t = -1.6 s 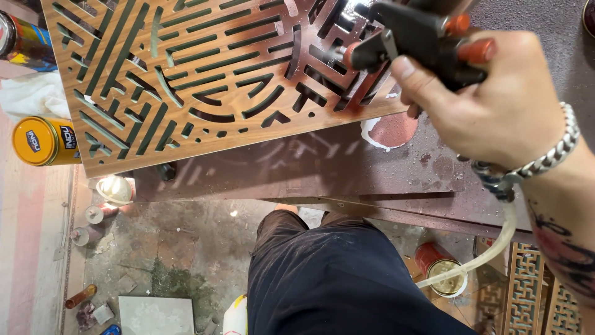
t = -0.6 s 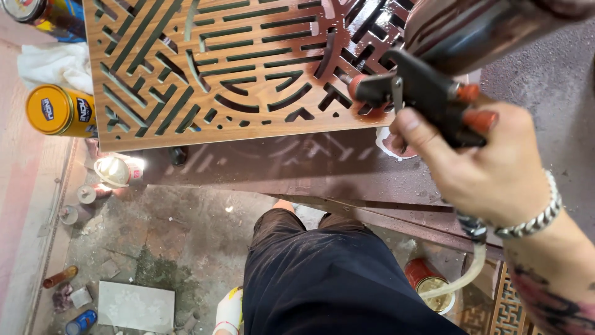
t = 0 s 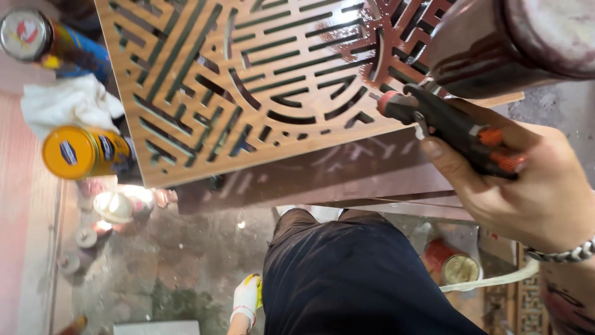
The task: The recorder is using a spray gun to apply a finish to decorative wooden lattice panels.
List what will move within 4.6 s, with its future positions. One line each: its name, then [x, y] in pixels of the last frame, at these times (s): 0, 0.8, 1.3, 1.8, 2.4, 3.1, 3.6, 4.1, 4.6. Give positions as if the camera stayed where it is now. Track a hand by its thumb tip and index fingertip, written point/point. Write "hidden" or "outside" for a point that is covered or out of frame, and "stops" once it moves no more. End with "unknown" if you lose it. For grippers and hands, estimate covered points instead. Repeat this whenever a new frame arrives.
black spray gun with metal cup and hose: [448, 121] [436, 124] [459, 133] [428, 180] [419, 161] [407, 148] [463, 140] [434, 160] [426, 200]
left hand: [256, 280]/[260, 275] [237, 262]/[241, 257] [290, 182]/[315, 184] [358, 137]/[375, 143] [338, 107]/[367, 130] [361, 179]/[326, 144] [513, 159]/[462, 48] [486, 109]/[457, 15] [215, 257]/[219, 253]
right hand: [431, 148]/[437, 120] [413, 148]/[423, 138] [426, 165]/[432, 122] [407, 208]/[417, 181] [399, 185]/[402, 172] [395, 181]/[393, 167] [417, 197]/[423, 210] [395, 177]/[411, 177] [399, 209]/[408, 212]

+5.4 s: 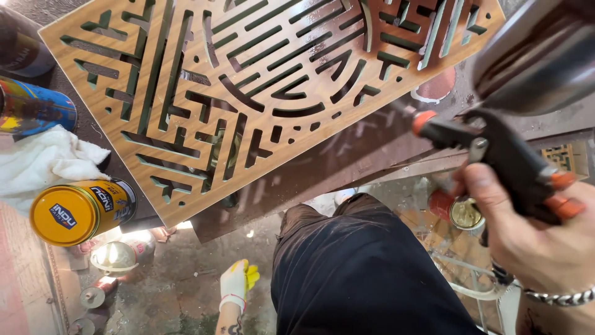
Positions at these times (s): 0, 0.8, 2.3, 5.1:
black spray gun with metal cup and hose: [502, 149] [418, 119] [471, 75] outside
dark paint-covered turntable board: [316, 166] [316, 166] [327, 175] hidden
left hand: [242, 265]/[246, 261] [250, 269]/[256, 276] [211, 242]/[203, 234] unknown
right hand: [470, 174]/[472, 170] [404, 154]/[413, 151] [441, 98]/[419, 111] [463, 19]/[467, 30]

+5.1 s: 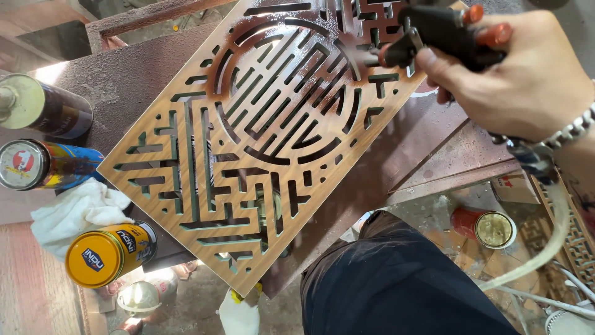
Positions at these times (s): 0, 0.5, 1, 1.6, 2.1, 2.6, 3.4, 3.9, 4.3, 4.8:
black spray gun with metal cup and hose: [442, 33] [467, 33] [538, 72] [580, 94] [469, 86] [480, 74] [479, 82] [510, 36] outside outside
wooden lattice panel with circular motif: hidden hidden hidden [346, 110] [338, 118] [341, 108] [350, 95] [361, 77] [360, 58] [347, 49]
dark paint-covered turntable board: hidden hidden hidden [247, 189] [266, 194] [265, 185] [295, 181] [306, 178] [319, 182] [321, 181]
right hand: [428, 60]/[435, 68] [444, 43]/[449, 43] [520, 102]/[478, 112] [534, 105]/[518, 141] [439, 95]/[444, 105] [449, 68]/[454, 76] [453, 85]/[444, 91] [482, 58]/[476, 60] outside/[435, 8] outside

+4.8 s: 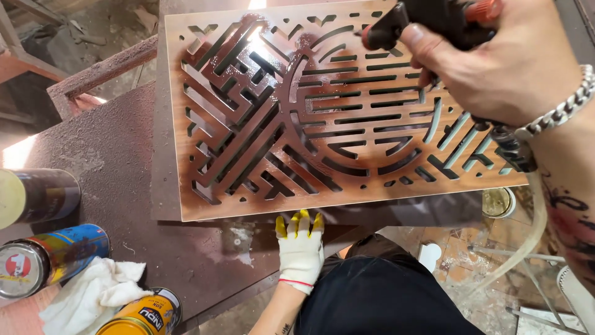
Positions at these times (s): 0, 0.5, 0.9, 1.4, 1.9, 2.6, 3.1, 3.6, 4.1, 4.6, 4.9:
black spray gun with metal cup and hose: [432, 19] [462, 12] [463, 12] [534, 29] [554, 46] [490, 9] [431, 1] outside outside outside [556, 20]
wooden lattice panel with circular motif: [358, 100] [363, 99] [367, 98] [367, 98] [366, 98] [362, 92] [360, 88] stops
dark paint-covered turntable board: [339, 214] [340, 214] [342, 216] [342, 216] [353, 211] [365, 212] [366, 206] stops
left hand: [318, 237]/[318, 217] [316, 239]/[317, 217] [315, 239]/[317, 217] [287, 255]/[292, 241] [189, 217]/[167, 213] [210, 245]/[187, 226] [219, 247]/[194, 234] [217, 248]/[194, 236] [217, 246]/[194, 235] [219, 246]/[197, 240] [218, 243]/[198, 239]
right hand: [410, 32]/[418, 35] [439, 22]/[447, 24] [437, 27]/[440, 24] [508, 51]/[512, 40] [540, 67]/[496, 66] outside/[467, 25] outside/[450, 27] outside/[473, 24] outside/[484, 24] [478, 11]/[480, 4] [535, 41]/[533, 48]

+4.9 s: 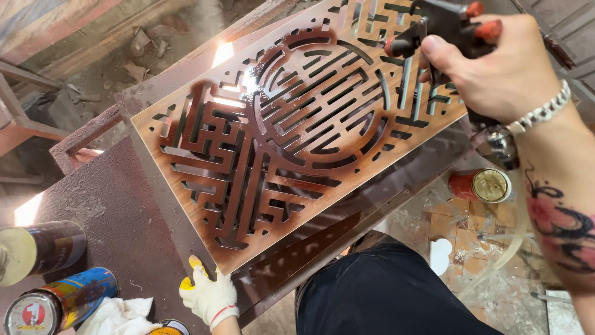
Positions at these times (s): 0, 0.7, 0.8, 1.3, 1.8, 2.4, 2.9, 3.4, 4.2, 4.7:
black spray gun with metal cup and hose: [446, 28] [464, 115] [459, 116] [484, 135] [495, 150] [471, 144] [452, 185] [484, 147] [552, 121] [569, 60]
wooden lattice panel with circular motif: [321, 102] [320, 96] [319, 95] [333, 108] [333, 110] [326, 96] [331, 102] [323, 102] [322, 96] [320, 98]
dark paint-covered turntable board: [353, 209] [357, 204] [358, 197] [368, 197] [367, 206] [365, 206] [365, 215] [362, 205] [381, 187] [386, 182]
left hand: [219, 267]/[200, 267] [250, 279]/[222, 274] [252, 280]/[224, 274] [274, 306]/[247, 303] [262, 302]/[237, 298] [237, 307]/[212, 303] [238, 306]/[211, 305] [252, 296]/[222, 294] [249, 297]/[221, 296] [265, 292]/[243, 293]
right hand: [435, 47]/[438, 52] [449, 127]/[439, 117] [447, 135]/[432, 118] [473, 158]/[461, 153] [480, 169]/[477, 165] [459, 173]/[460, 174] [440, 203]/[435, 204] [466, 165]/[467, 167] [530, 131]/[527, 136] [554, 74]/[550, 80]

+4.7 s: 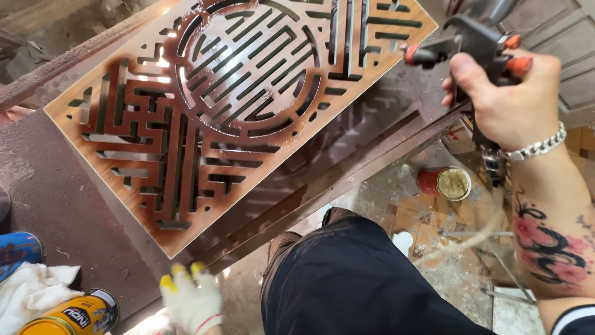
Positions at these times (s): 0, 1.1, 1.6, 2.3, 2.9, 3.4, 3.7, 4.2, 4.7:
black spray gun with metal cup and hose: [474, 47] [461, 143] [456, 180] [439, 207] [484, 187] [467, 210] [468, 205] [490, 158] [472, 142]
wooden lattice panel with circular motif: [249, 70] [262, 121] stops
dark paint-covered turntable board: [307, 163] [273, 232] stops
left hand: [194, 266]/[172, 267] [283, 327]/[276, 323] [264, 325]/[264, 318] [302, 326]/[301, 320] [299, 320]/[299, 314] stops
right hand: [460, 61]/[458, 67] [454, 159]/[455, 159] [448, 204]/[456, 190] [444, 225]/[426, 207] [490, 212]/[477, 188] [473, 232]/[463, 216] [468, 228]/[467, 217] [481, 180]/[484, 175] [464, 161]/[466, 161]

